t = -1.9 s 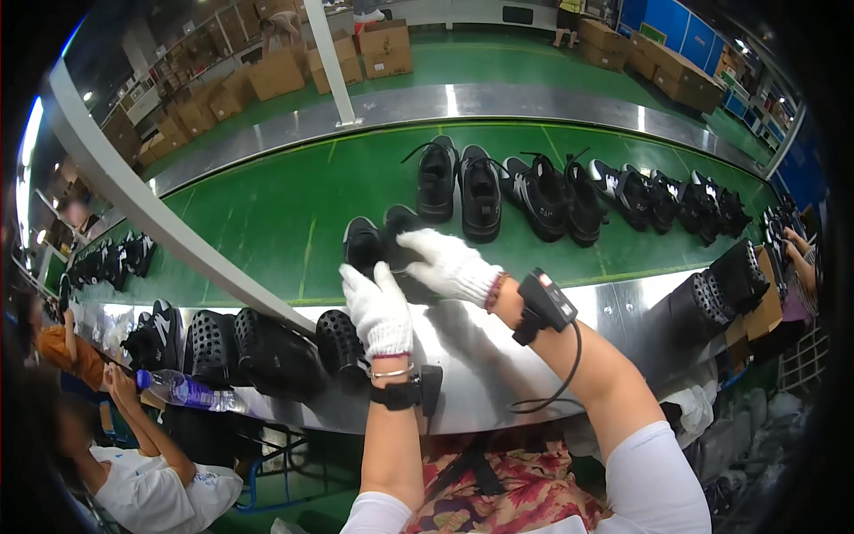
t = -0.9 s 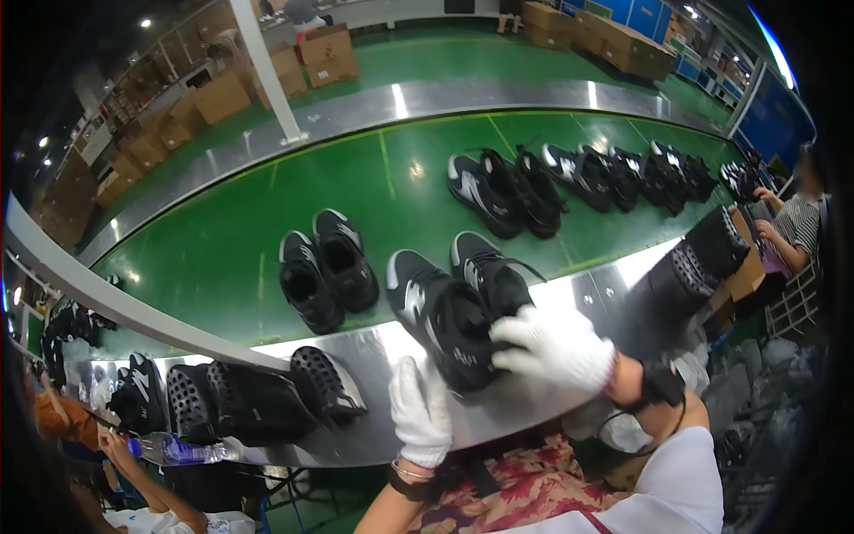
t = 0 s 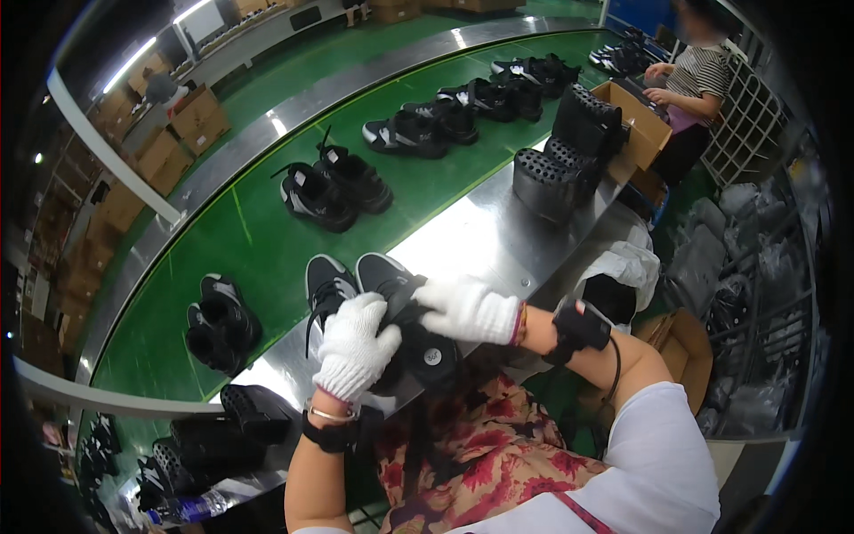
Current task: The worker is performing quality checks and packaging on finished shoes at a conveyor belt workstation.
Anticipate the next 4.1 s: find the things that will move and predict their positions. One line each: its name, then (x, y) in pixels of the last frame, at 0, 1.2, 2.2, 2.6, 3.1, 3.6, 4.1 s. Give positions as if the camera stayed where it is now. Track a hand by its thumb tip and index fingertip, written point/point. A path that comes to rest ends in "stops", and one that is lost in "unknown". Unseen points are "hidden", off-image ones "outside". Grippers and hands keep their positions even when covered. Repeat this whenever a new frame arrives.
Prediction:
black and grey sneaker: (407, 314) (410, 320) (383, 307) (365, 298) stops
black perforated shoe insert: hidden hidden (416, 292) (365, 342) (373, 333) (414, 326) (348, 323)
black perforated shoe insert: hidden hidden (441, 299) (387, 343) (392, 339) (436, 334) (481, 274)
left hand: (395, 328)/(383, 302) (386, 332)/(372, 323) (374, 288)/(362, 241) (324, 342)/(343, 301) (323, 319)/(343, 302) (376, 316)/(391, 311) (317, 311)/(331, 309)
right hand: (425, 319)/(419, 302) (627, 145)/(626, 128) (503, 313)/(487, 303) (417, 377)/(402, 316) (442, 362)/(415, 342) (485, 384)/(463, 350) (522, 317)/(511, 291)

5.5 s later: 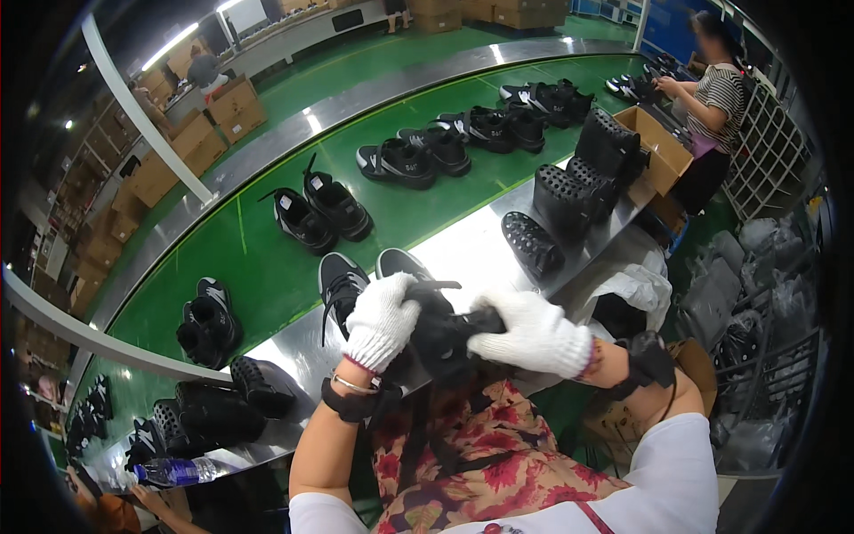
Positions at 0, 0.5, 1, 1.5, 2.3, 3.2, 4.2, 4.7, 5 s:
black and grey sneaker: (343, 294) (343, 294) (343, 294) (343, 294) (343, 294) (343, 294) (361, 329) (340, 355) (345, 347)
black and grey sneaker: (424, 310) (435, 300) (437, 302) (444, 308) (459, 282) (430, 273) stops
black perforated shoe insert: (467, 327) (453, 305) hidden hidden hidden hidden hidden hidden hidden
black perforated shoe insert: hidden hidden hidden hidden (612, 134) (447, 305) (468, 320) (390, 327) hidden
left hand: (413, 301)/(411, 283) (446, 325)/(407, 286) (439, 326)/(407, 296) (427, 342)/(428, 317) (431, 305)/(433, 286) (465, 344)/(426, 278) (365, 327)/(352, 301) (362, 325)/(358, 323) (367, 337)/(362, 326)
right hand: (475, 342)/(476, 314) (459, 323)/(461, 280) (448, 338)/(431, 321) (479, 293)/(470, 293) (625, 192)/(617, 175) (516, 331)/(499, 312) (472, 332)/(464, 304) (372, 350)/(371, 315) (370, 353)/(368, 310)

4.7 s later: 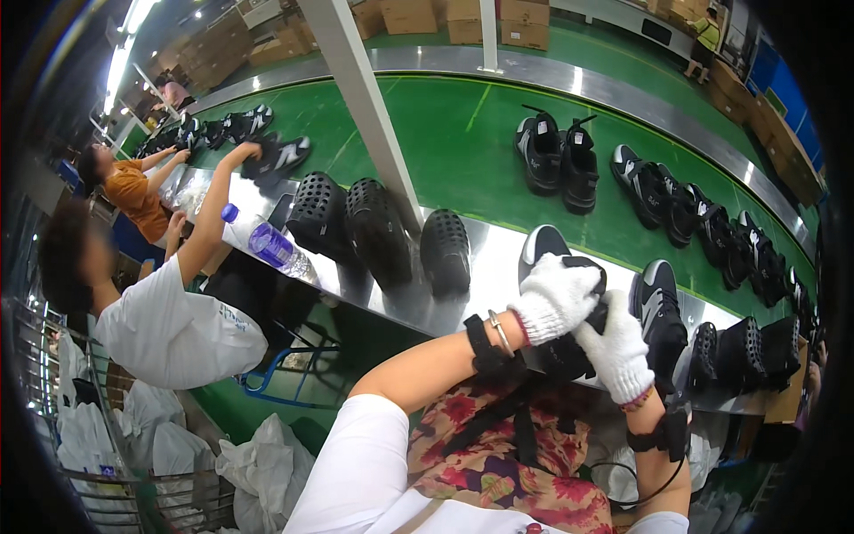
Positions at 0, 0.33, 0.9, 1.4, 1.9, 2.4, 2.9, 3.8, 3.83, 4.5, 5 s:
black and grey sneaker: (554, 300) (560, 298) (564, 293) (571, 299) (626, 280) (595, 231) (564, 141) (579, 156) stops
black and grey sneaker: (659, 318) (659, 318) (659, 318) (659, 318) (658, 296) (628, 216) (593, 149) (607, 162) stops
black and grey sneaker: (539, 152) (539, 152) (539, 152) (539, 152) (539, 152) (503, 145) (476, 107) (595, 285) (599, 286) (630, 293) (630, 293)
black and grey sneaker: (578, 168) (578, 168) (578, 168) (578, 168) (578, 168) (542, 156) (528, 110) (633, 312) stops
black perforated shoe insert: (703, 355) (703, 355) (703, 355) (703, 355) (703, 355) (703, 355) (703, 355) (699, 355) (701, 358) (676, 339) (697, 358)
left hand: (593, 298)/(588, 292) (586, 309)/(590, 297) (553, 328)/(573, 296) (526, 341)/(537, 316) (614, 307)/(599, 258) (555, 184)/(537, 159) (542, 136)/(520, 126) (590, 357)/(608, 327) (594, 355)/(611, 325) (647, 303)/(648, 284) (630, 318)/(638, 285)
right hand: (580, 322)/(604, 297) (565, 319)/(590, 286) (587, 294)/(578, 283) (609, 307)/(605, 291) (601, 370)/(620, 330) (631, 267)/(629, 251) (576, 178)/(577, 164) (711, 382)/(711, 364) (717, 380)/(719, 362) (683, 390)/(697, 370) (692, 382)/(698, 370)

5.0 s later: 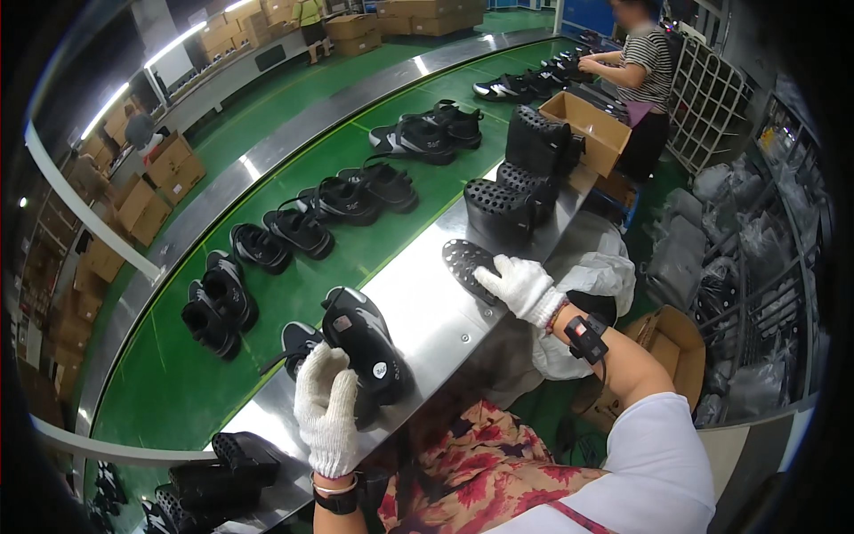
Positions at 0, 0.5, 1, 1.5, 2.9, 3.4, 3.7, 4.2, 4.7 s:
black perforated shoe insert: (472, 268) (562, 96) hidden hidden hidden hidden hidden hidden hidden
black perforated shoe insert: (524, 182) (524, 182) (524, 182) (505, 179) (384, 330) hidden hidden hidden hidden
left hand: (343, 376)/(324, 347) (291, 412)/(268, 388) (287, 413)/(262, 391) (307, 412)/(277, 385) (356, 327)/(346, 302) (335, 312)/(342, 321) (340, 332)/(328, 325) (375, 367)/(379, 351) (364, 381)/(371, 367)
right hand: (493, 285)/(483, 274) (583, 121)/(570, 101) (535, 192)/(520, 166) (547, 204)/(529, 195) (381, 360)/(390, 318) (375, 356)/(355, 328) (401, 350)/(397, 348) (414, 352)/(403, 345) (402, 346)/(398, 347)

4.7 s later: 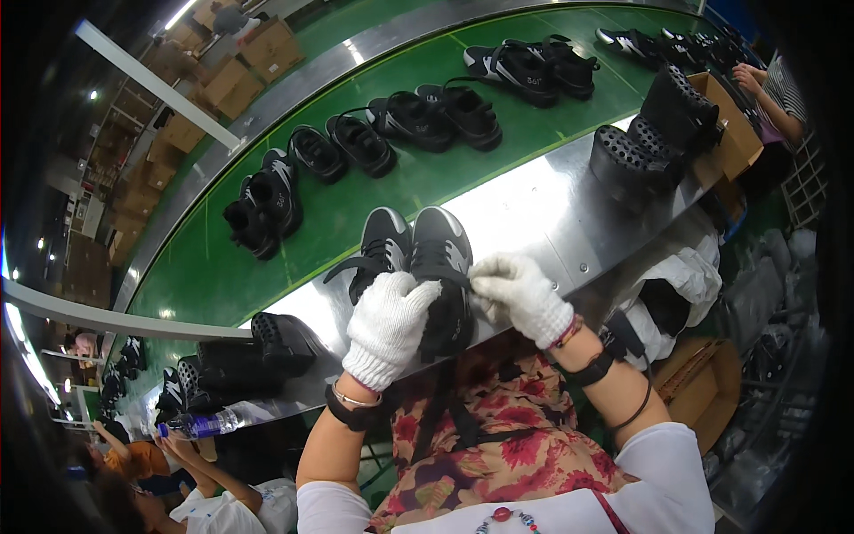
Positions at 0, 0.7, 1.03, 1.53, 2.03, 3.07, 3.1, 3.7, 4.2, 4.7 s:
black and grey sneaker: (382, 260) (382, 260) (382, 260) (382, 260) (374, 278) (349, 312) (351, 311) (343, 307) (344, 309) (326, 303)
black and grey sneaker: (443, 278) (448, 246) (448, 246) (448, 246) (448, 246) (448, 246) (448, 246) (448, 246) (448, 246) (407, 261)
black perforated shoe insert: (282, 342) (282, 342) (278, 339) (299, 402) (447, 325) hidden hidden hidden hidden hidden
left hand: (422, 303)/(435, 290) (323, 367)/(290, 356) (299, 373)/(262, 359) (252, 409)/(247, 354) (376, 302)/(366, 275) (345, 305)/(343, 292) (347, 306)/(344, 292) (364, 326)/(350, 301) (369, 343)/(356, 318) (430, 339)/(403, 290)
right hand: (475, 277)/(471, 275) (459, 242)/(442, 220) (287, 353)/(275, 338) (332, 422)/(308, 399) (440, 346)/(451, 307) (356, 329)/(362, 291) (358, 326)/(363, 290) (375, 283)/(370, 273) (378, 289)/(369, 277) (457, 316)/(445, 295)

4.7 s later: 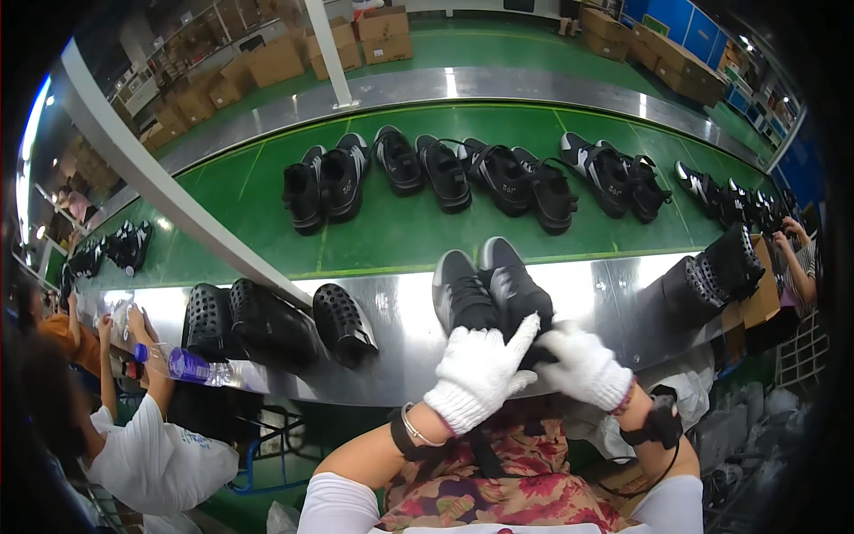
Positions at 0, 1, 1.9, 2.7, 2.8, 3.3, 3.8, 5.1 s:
black and grey sneaker: (466, 304) (448, 239) (477, 199) stops
black and grey sneaker: (518, 296) (493, 251) (505, 193) stops
black and grey sneaker: (399, 160) (472, 175) (507, 286) (564, 291) stops
black and grey sneaker: (444, 171) (517, 176) (620, 286) (661, 312) (661, 312) (661, 312) (606, 316) (613, 315)
black perforated shoe insert: hidden hidden (731, 276) (739, 276) (716, 281) (625, 339) (620, 347) hidden
left hand: (522, 373)/(520, 321) (501, 328)/(487, 305) (480, 314)/(468, 258) (574, 380)/(570, 323) (608, 376)/(572, 282) (600, 324)/(592, 303) (574, 301)/(565, 295) (541, 322)/(553, 309)
right hand: (549, 360)/(546, 339) (506, 196)/(518, 196) (589, 338)/(591, 310) (728, 320)/(732, 300) (709, 338)/(720, 320) (623, 360)/(642, 331) (619, 363)/(626, 336) (585, 331)/(578, 327)

